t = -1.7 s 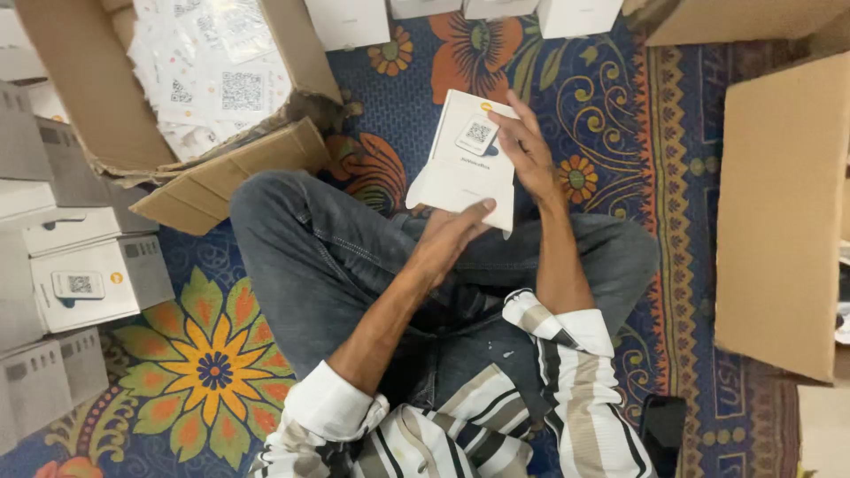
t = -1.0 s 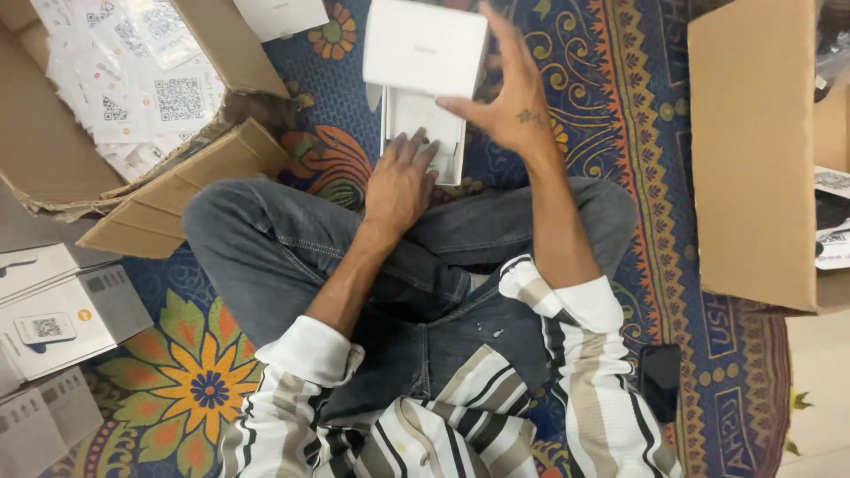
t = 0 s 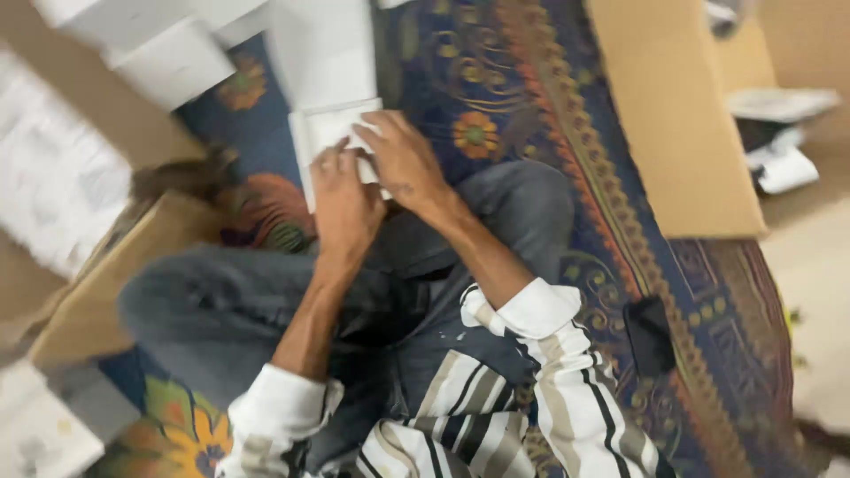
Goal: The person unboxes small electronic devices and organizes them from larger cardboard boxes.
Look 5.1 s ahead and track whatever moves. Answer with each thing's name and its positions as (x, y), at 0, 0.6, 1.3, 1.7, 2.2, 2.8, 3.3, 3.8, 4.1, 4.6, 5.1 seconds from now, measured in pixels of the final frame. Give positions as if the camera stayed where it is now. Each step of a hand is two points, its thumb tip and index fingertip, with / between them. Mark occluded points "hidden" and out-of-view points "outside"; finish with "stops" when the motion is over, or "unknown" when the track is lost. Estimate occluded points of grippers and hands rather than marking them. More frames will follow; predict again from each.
white product box with hinged lid: (337, 139) (340, 124) (340, 124) (340, 124) (340, 124) (340, 124) (340, 124) (340, 124) (340, 124) (337, 151) (317, 161)
QR speaker device in plastic wrap: hidden hidden hidden (700, 97) (384, 280) (354, 241) (339, 162) (331, 156) (334, 155) (340, 171) (330, 177)
left hand: (367, 188)/(360, 152) (707, 67)/(733, 37) unknown
right hand: (369, 154)/(357, 127) (796, 106)/(815, 104) unknown

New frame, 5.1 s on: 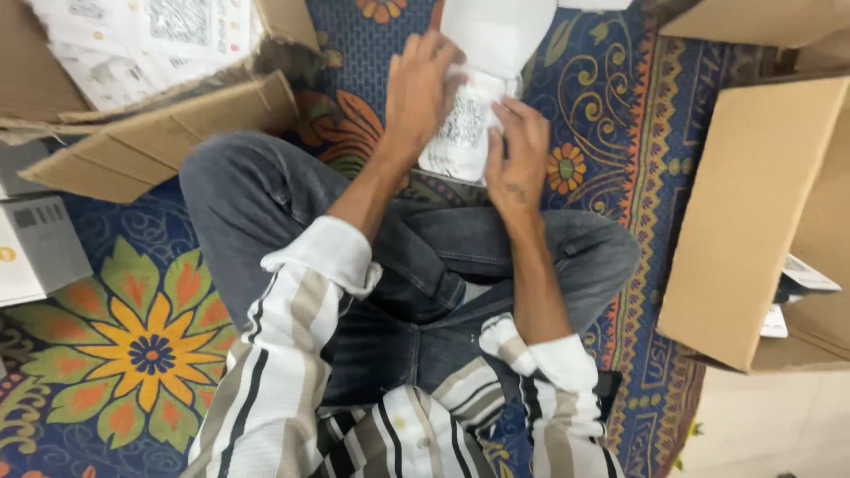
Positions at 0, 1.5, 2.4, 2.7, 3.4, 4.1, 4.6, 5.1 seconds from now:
QR speaker device in plastic wrap: (462, 126) (459, 119) (442, 191) (446, 184) (446, 240) (455, 113) (448, 101) (462, 113)
left hand: (463, 80)/(461, 58) (437, 108)/(410, 66) (437, 155)/(437, 132) (444, 181)/(447, 165) (454, 200)/(438, 185) (441, 75)/(434, 54) (415, 65)/(420, 4) (156, 22)/outside
right hand: (497, 124)/(501, 100) (493, 86)/(498, 72) (480, 175)/(482, 179) (490, 156)/(486, 150) (492, 202)/(473, 206) (493, 76)/(516, 81) (469, 70)/(471, 55) (180, 32)/outside

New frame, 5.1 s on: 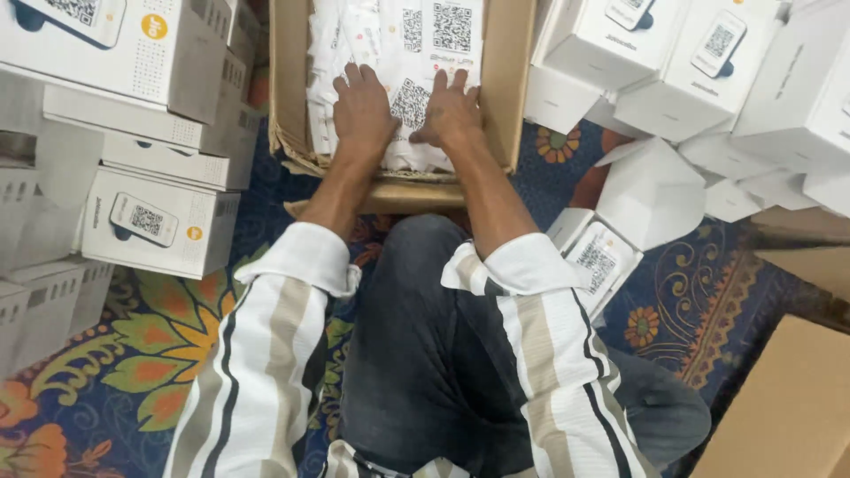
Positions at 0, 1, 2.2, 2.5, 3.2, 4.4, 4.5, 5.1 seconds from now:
white product box with hinged lid: (604, 246) (604, 246) (604, 246) (604, 246) (595, 286) (601, 291) (596, 295) (580, 298)
white QR code card: (412, 106) (442, 125) (604, 274) (592, 272) (573, 297) (573, 293) (569, 309) (565, 293)
left hand: (392, 116)/(367, 75) (439, 97)/(417, 83) (584, 286)/(610, 263) (609, 217)/(590, 183) (590, 263)/(599, 224) (590, 273)/(597, 248) (586, 286)/(591, 256) (578, 285)/(572, 264)
right hand: (410, 131)/(437, 69) (448, 141)/(507, 94) (606, 284)/(649, 280) (655, 265)/(667, 252) (640, 311)/(662, 263) (561, 339)/(586, 307) (601, 333)/(640, 318) (623, 314)/(652, 304)

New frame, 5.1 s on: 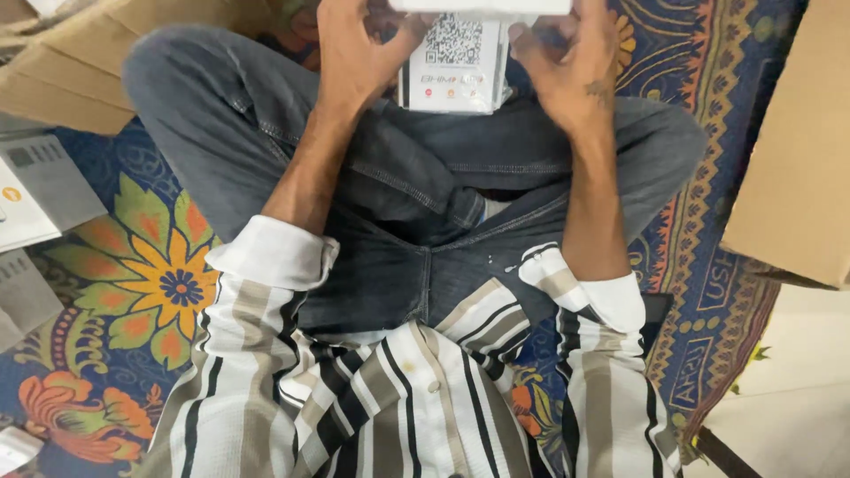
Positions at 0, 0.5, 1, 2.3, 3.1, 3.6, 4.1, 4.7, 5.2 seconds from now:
white product box with hinged lid: (454, 46) (451, 61) (455, 57) (487, 3) outside outside (491, 7) outside (468, 4)
white QR code card: (453, 56) (450, 61) (450, 82) hidden hidden hidden hidden hidden hidden
left hand: (422, 23)/outside (401, 25)/(380, 24) (404, 44)/(389, 39) (427, 14)/outside unknown
right hand: (517, 34)/outside (530, 34)/(531, 36) (519, 66)/(534, 35) (528, 14)/outside (506, 43)/outside (508, 59)/outside (515, 51)/outside (442, 29)/outside (427, 27)/outside

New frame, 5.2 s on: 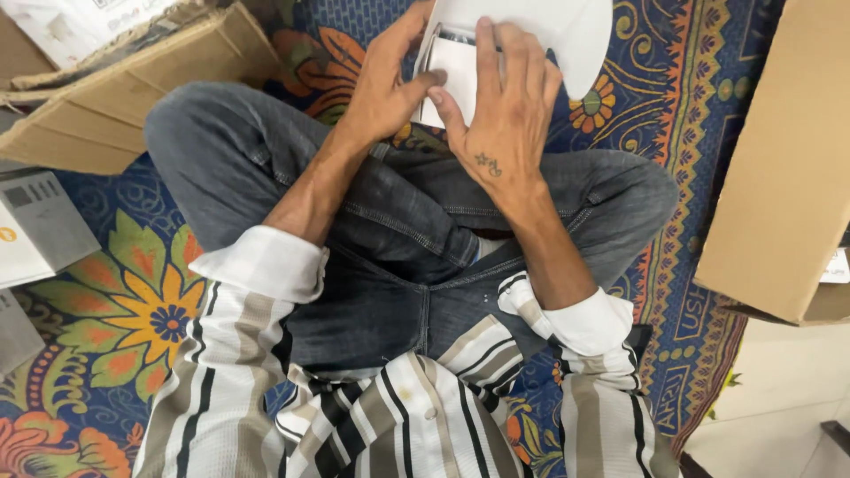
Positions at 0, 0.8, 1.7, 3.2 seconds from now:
white product box with hinged lid: (471, 69) (477, 63) (489, 94) (496, 95)
left hand: (443, 77)/(447, 3) (438, 63)/(443, 5) (459, 89)/(462, 33) (458, 62)/(443, 51)
right hand: (434, 90)/(490, 21) (430, 81)/(486, 13) (508, 129)/(557, 61) (563, 99)/(577, 55)

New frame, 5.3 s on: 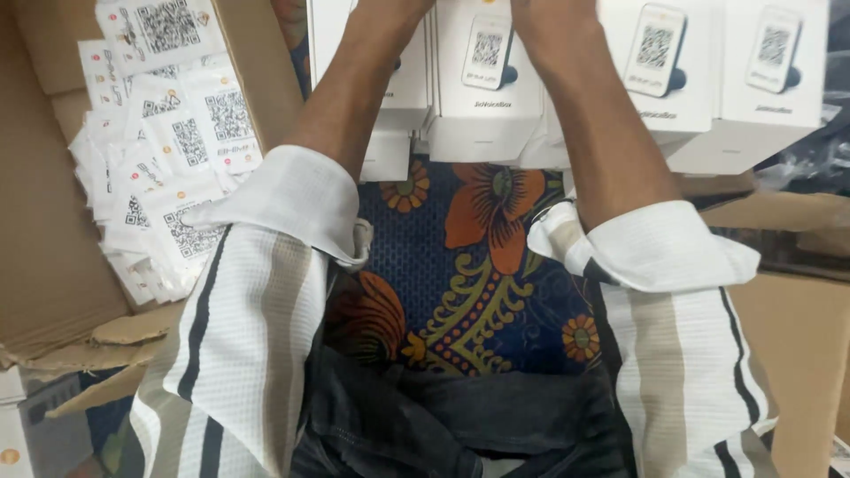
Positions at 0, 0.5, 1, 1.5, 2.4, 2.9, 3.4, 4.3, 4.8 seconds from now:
white product box with hinged lid: hidden hidden outside outside (489, 332) (489, 334) (506, 356) (494, 308) (489, 297)

